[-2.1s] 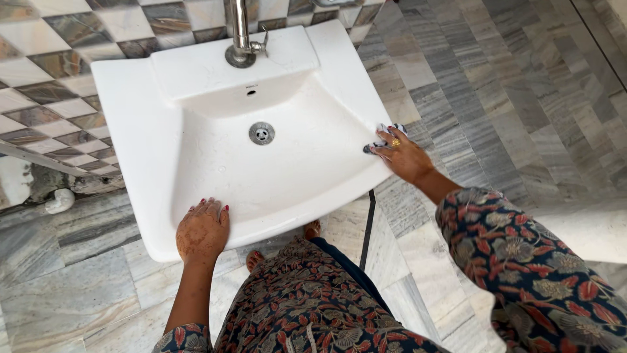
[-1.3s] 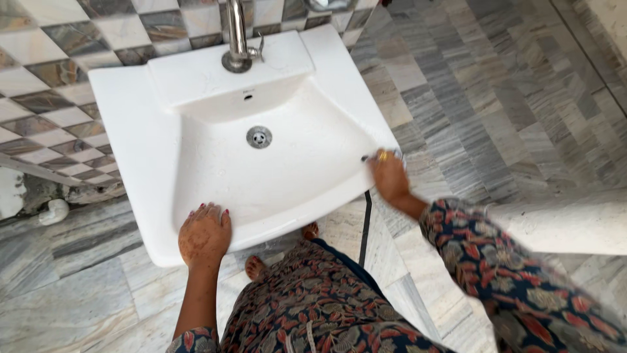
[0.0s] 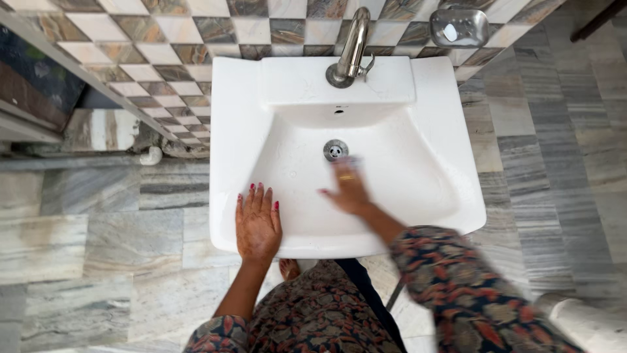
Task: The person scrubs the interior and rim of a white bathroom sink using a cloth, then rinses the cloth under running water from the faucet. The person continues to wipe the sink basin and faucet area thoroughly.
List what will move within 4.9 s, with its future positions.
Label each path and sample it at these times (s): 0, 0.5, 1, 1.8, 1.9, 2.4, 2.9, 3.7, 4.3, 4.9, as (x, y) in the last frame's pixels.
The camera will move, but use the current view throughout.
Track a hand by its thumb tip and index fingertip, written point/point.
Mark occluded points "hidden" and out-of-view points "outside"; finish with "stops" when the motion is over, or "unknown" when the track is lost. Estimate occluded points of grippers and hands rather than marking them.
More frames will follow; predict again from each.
blue and white patterned cloth: (349, 164) (367, 133) (362, 133) (353, 135) (352, 137) (329, 141) (303, 133) (263, 192) (230, 195) (231, 166)
left hand: (275, 204)/(265, 188) (277, 201)/(266, 184) (275, 202)/(265, 187) (276, 198)/(264, 188) (275, 197)/(264, 189) (278, 200)/(268, 189) (277, 196)/(265, 184) (234, 187)/(203, 175) (206, 192)/(200, 191) (223, 187)/(199, 173)
right hand: (316, 188)/(332, 155) (337, 153)/(350, 124) (350, 150)/(346, 128) (350, 157)/(346, 142) (351, 157)/(348, 143) (317, 166)/(320, 141) (289, 150)/(300, 130) (274, 209)/(264, 189) (244, 215)/(238, 206) (248, 165)/(245, 158)

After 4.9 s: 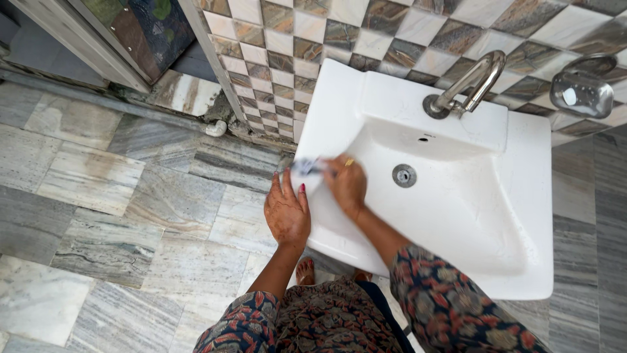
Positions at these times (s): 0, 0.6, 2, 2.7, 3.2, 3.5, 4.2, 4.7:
blue and white patterned cloth: (310, 167) (324, 107) (341, 184) (364, 127) (385, 115) (395, 140) (395, 145) (414, 149)
right hand: (326, 171)/(326, 163) (316, 129)/(323, 108) (294, 212)/(282, 188) (372, 92)/(382, 73) (355, 88)/(382, 68) (393, 91)/(422, 77) (387, 99)/(422, 81) (424, 163)/(454, 124)

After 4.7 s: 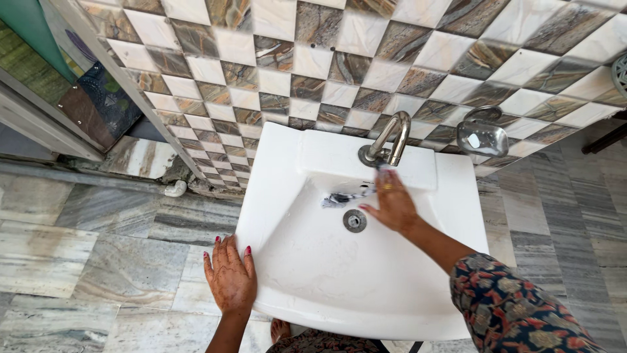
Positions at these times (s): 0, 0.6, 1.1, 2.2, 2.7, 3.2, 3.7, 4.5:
blue and white patterned cloth: (353, 194) (359, 205) (352, 186) (390, 200) (380, 206) (402, 201) (401, 110) (391, 111)
left hand: (248, 249)/(231, 235) (250, 251)/(232, 239) (250, 249)/(229, 238) (256, 247)/(233, 238) (263, 254)/(234, 233) (349, 199)/(334, 172) (388, 117)/(388, 125) (387, 120)/(391, 139)
right hand: (362, 206)/(382, 170) (328, 162)/(353, 136) (347, 142)/(357, 135) (397, 191)/(414, 160) (375, 198)/(394, 169) (416, 186)/(406, 166) (417, 111)/(408, 111) (403, 93)/(383, 115)

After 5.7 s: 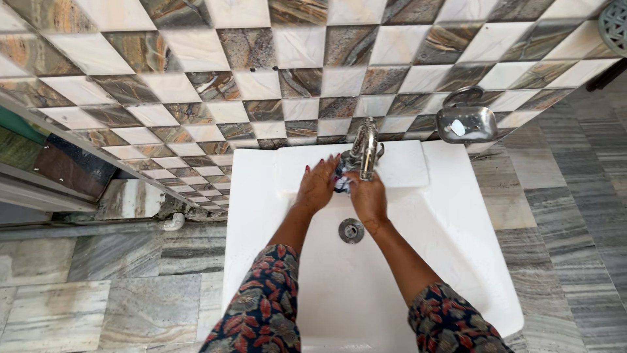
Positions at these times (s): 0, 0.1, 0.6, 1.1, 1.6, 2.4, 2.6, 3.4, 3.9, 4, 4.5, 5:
blue and white patterned cloth: (344, 176) (353, 162) (358, 138) (357, 125) (368, 176) (367, 155) (368, 155) (371, 156) (365, 153) (366, 152) (343, 179) (361, 184)
left hand: (337, 178)/(337, 156) (342, 188)/(339, 163) (345, 195)/(339, 167) (342, 194)/(339, 166) (342, 195)/(338, 167) (342, 193)/(338, 164) (342, 192)/(338, 164) (343, 192)/(341, 164) (343, 190)/(341, 162) (343, 190)/(341, 162) (333, 187)/(335, 158) (347, 182)/(337, 154)
right hand: (352, 183)/(348, 171) (360, 166)/(358, 154) (367, 144)/(374, 142) (361, 140)/(365, 139) (382, 183)/(382, 176) (372, 148)/(384, 132) (383, 139)/(377, 141) (373, 155)/(384, 140) (373, 143)/(382, 132) (376, 148)/(379, 141) (339, 194)/(339, 178) (362, 193)/(364, 182)

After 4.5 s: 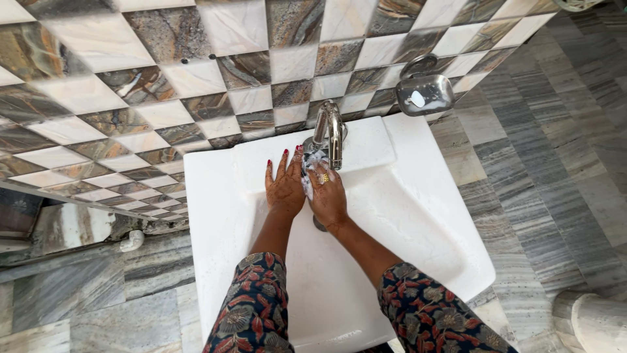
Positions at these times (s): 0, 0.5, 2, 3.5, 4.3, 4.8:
blue and white patterned cloth: (313, 169) (333, 170) (367, 147) (327, 139) stops
left hand: (305, 178)/(302, 146) (318, 170)/(304, 142) (345, 91)/(337, 102) (339, 190)/(329, 167) (335, 195)/(320, 167) (326, 194)/(315, 166)
right hand: (312, 185)/(309, 168) (335, 180)/(336, 168) (373, 163)/(365, 152) (318, 134)/(337, 122) stops

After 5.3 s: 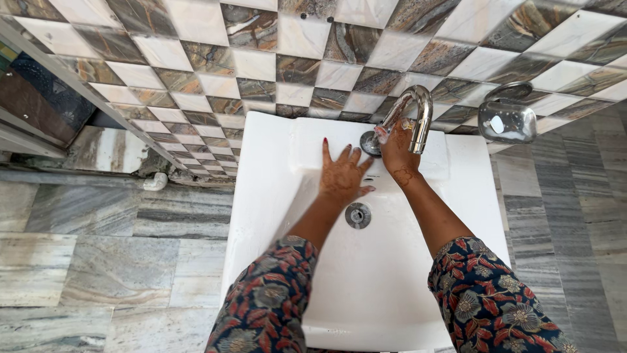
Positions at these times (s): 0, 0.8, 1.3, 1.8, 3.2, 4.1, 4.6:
blue and white patterned cloth: (382, 133) (387, 142) stops
left hand: (375, 191)/(371, 159) (393, 184)/(371, 157) (408, 178)/(384, 153) (397, 180)/(377, 154) (355, 147)/(346, 143) (347, 134)/(340, 129) (346, 127)/(341, 126)

